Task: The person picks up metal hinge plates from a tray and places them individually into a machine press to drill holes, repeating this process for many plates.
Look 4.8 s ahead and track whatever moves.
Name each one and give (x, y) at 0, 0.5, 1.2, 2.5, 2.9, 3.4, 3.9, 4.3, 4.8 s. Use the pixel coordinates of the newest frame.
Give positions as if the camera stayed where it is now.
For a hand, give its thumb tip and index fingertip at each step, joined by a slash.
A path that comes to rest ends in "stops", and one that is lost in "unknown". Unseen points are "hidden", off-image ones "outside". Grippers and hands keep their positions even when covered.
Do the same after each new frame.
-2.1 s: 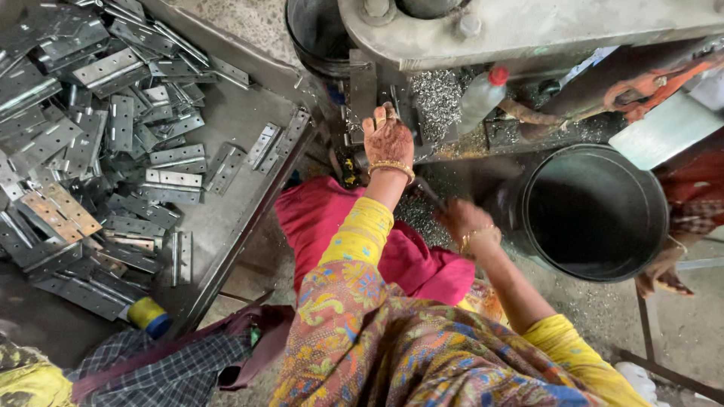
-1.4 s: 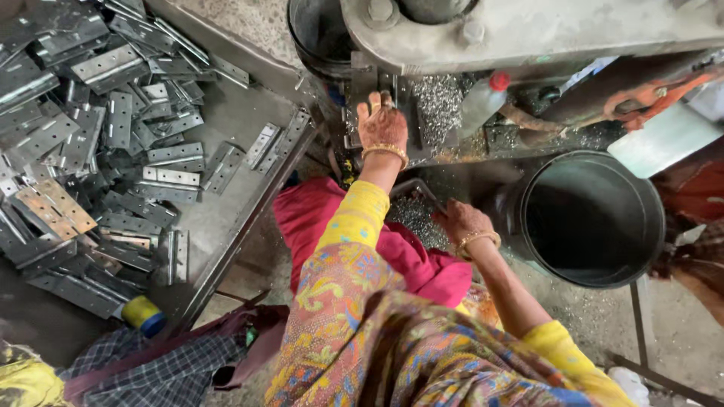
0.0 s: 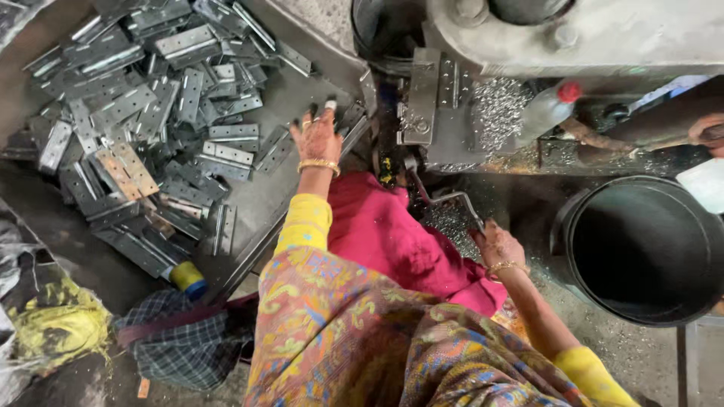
bent metal press lever: (469, 207) (481, 193) (514, 202) (466, 210) (470, 214) (468, 212) (472, 204) (474, 207) (468, 210)
steel hinge plate: (350, 119) (325, 123) (432, 128) (443, 119) (449, 111) (448, 102) hidden hidden hidden
steel hinge plate: (327, 133) (321, 127) (479, 142) (487, 129) (487, 129) (487, 129) (487, 129) (470, 115) (461, 118)
left hand: (338, 135)/(329, 106) (328, 139)/(314, 111) (430, 142)/(423, 121) (445, 150)/(441, 145) (447, 137)/(444, 132) (448, 120)/(443, 118) (445, 172)/(440, 153) (464, 139)/(457, 131) (451, 137)/(446, 129)
right hand: (472, 231)/(488, 231) (474, 214)/(496, 193) (459, 168)/(469, 156) (469, 238)/(478, 234) (467, 236)/(483, 237) (476, 243)/(491, 245) (474, 228)/(490, 226) (473, 230)/(490, 228) (473, 233)/(487, 237)

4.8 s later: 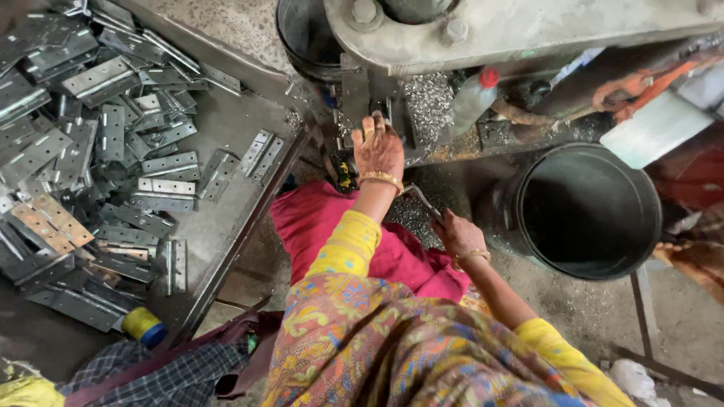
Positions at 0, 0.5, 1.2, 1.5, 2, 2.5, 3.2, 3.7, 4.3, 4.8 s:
steel hinge plate: (387, 118) (384, 109) (385, 116) (381, 100) (376, 94) (377, 89) (377, 89) (377, 89) hidden hidden
dark steel hinge plate: (217, 175) (217, 175) (217, 175) (217, 175) (217, 175) (217, 175) (230, 198) (386, 131) (390, 109) (389, 95)
steel hinge plate: hidden hidden hidden hidden hidden hidden hidden (398, 128) (409, 117) (409, 117)
left hand: (391, 135)/(385, 127) (390, 136)/(384, 125) (390, 146)/(384, 141) (389, 130)/(385, 129) (379, 121)/(378, 118) (332, 148)/(321, 124) (240, 214)/(215, 204) (398, 159)/(397, 139) (391, 139)/(386, 123) (392, 121)/(386, 111)

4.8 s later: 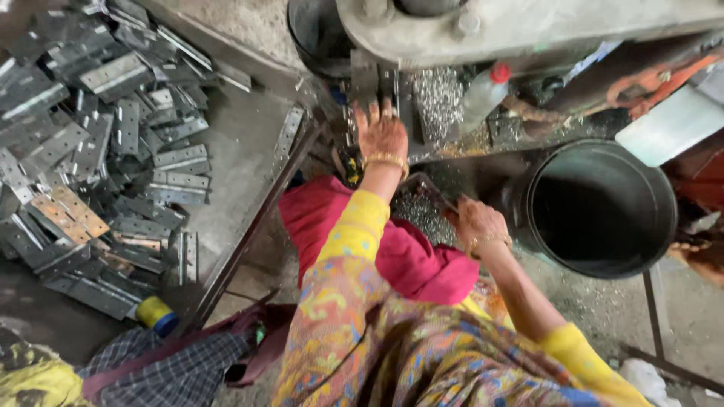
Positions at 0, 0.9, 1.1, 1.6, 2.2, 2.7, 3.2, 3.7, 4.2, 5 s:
steel hinge plate: (413, 119) (413, 119) (413, 119) (420, 116) (401, 127) (392, 127) (395, 117) (390, 100) (388, 94) (384, 75)
left hand: (396, 122)/(390, 113) (399, 105)/(395, 93) (411, 137)/(388, 112) (436, 130)/(430, 127) (405, 146)/(399, 141) (396, 148)/(393, 140) (393, 141)/(391, 131) (393, 124)/(390, 117) (390, 116)/(388, 107) (381, 112)/(379, 88)
right hand: (446, 219)/(462, 217) (433, 227)/(450, 228) (440, 224)/(456, 222) (439, 219)/(454, 215) (443, 217)/(460, 209) (441, 220)/(456, 219) (437, 225)/(454, 227) (443, 222)/(455, 221) (436, 226)/(453, 226) (434, 215)/(448, 208)

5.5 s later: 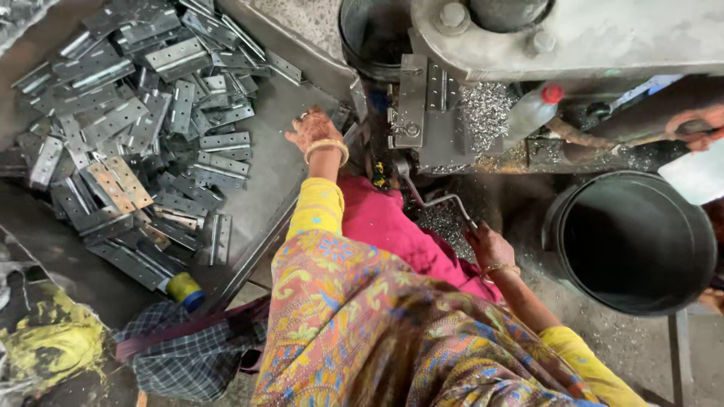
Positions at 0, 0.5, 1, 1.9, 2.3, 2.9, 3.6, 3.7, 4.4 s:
bent metal press lever: (462, 208) (493, 186) (493, 186) (459, 194) (462, 193) (459, 197) (467, 194) (468, 190) (459, 197)
shiny steel hinge plate: (331, 120) (342, 148) (416, 144) (425, 112) (430, 99) (428, 86) hidden hidden hidden
steel hinge plate: hidden hidden (436, 145) (443, 123) (443, 123) (443, 123) (441, 152) (460, 144) (427, 114)
left hand: (322, 121)/(311, 112) (335, 149)/(329, 126) (412, 153)/(409, 140) (422, 137)/(419, 127) (422, 122)/(419, 117) (424, 116)/(423, 102) (431, 172)/(431, 149) (440, 144)/(447, 129) (430, 138)/(424, 134)
right hand: (464, 232)/(477, 231) (385, 190)/(396, 143) (443, 162)/(444, 147) (464, 219)/(480, 221) (469, 227)/(482, 226) (455, 231)/(469, 231) (463, 219)/(478, 214) (463, 214)/(479, 209) (466, 220)/(481, 220)

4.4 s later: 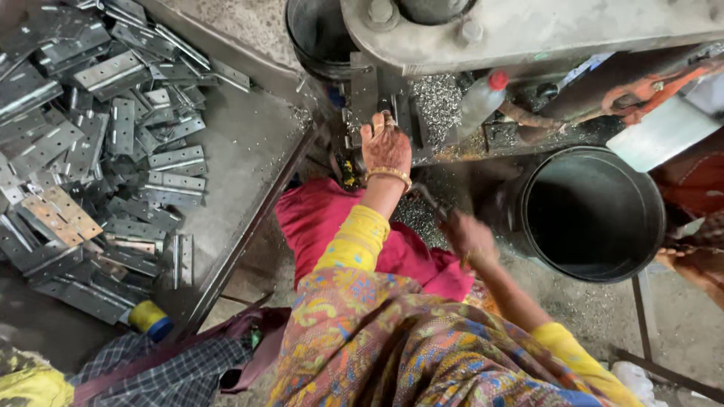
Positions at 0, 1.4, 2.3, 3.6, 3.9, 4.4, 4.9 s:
bent metal press lever: (429, 198) (422, 204) (431, 209) (429, 215) (448, 210) (452, 199) (448, 198)
steel hinge plate: (393, 115) (382, 103) (406, 92) (406, 92) (406, 92) (406, 92) hidden
steel hinge plates: (175, 174) (175, 174) (206, 166) (264, 164) stops
steel hinge plate: (182, 260) (182, 260) (182, 260) (214, 235) (370, 159) (412, 126) (413, 115)
left hand: (399, 139)/(393, 134) (386, 123)/(381, 126) (238, 173)/(197, 163) (223, 232)/(207, 218) (351, 159)/(351, 141) (415, 149)/(408, 139) (410, 141)/(406, 129)
right hand: (441, 217)/(457, 215) (431, 229)/(448, 230) (445, 231)/(464, 232) (443, 230)/(458, 215) (451, 224)/(463, 211) (463, 220)/(471, 212) (449, 221)/(460, 209)

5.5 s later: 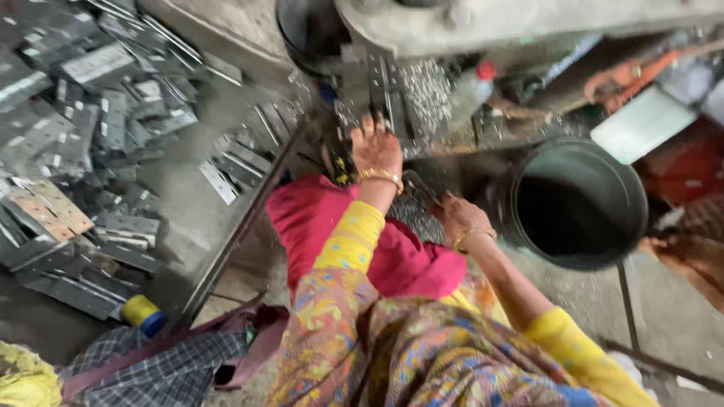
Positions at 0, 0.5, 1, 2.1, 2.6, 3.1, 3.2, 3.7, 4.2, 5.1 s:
steel hinge plate: (384, 109) (379, 93) (379, 80) hidden hidden hidden hidden hidden hidden hidden
left hand: (384, 144)/(382, 132) (384, 121)/(379, 111) (386, 115)/(382, 104) (392, 135)/(385, 126) (390, 132)/(384, 124) (391, 136)/(385, 131) (391, 132)/(385, 130) (382, 114)/(378, 111) (381, 113)/(378, 112) (253, 119)/(245, 111)
right hand: (432, 209)/(445, 209) (429, 215)/(445, 212) (427, 217)/(440, 213) (433, 211)/(445, 190) (433, 213)/(447, 208) (440, 213)/(453, 208) (437, 212)/(450, 208) (426, 211)/(440, 206) (432, 214)/(448, 210) (436, 218)/(451, 215)

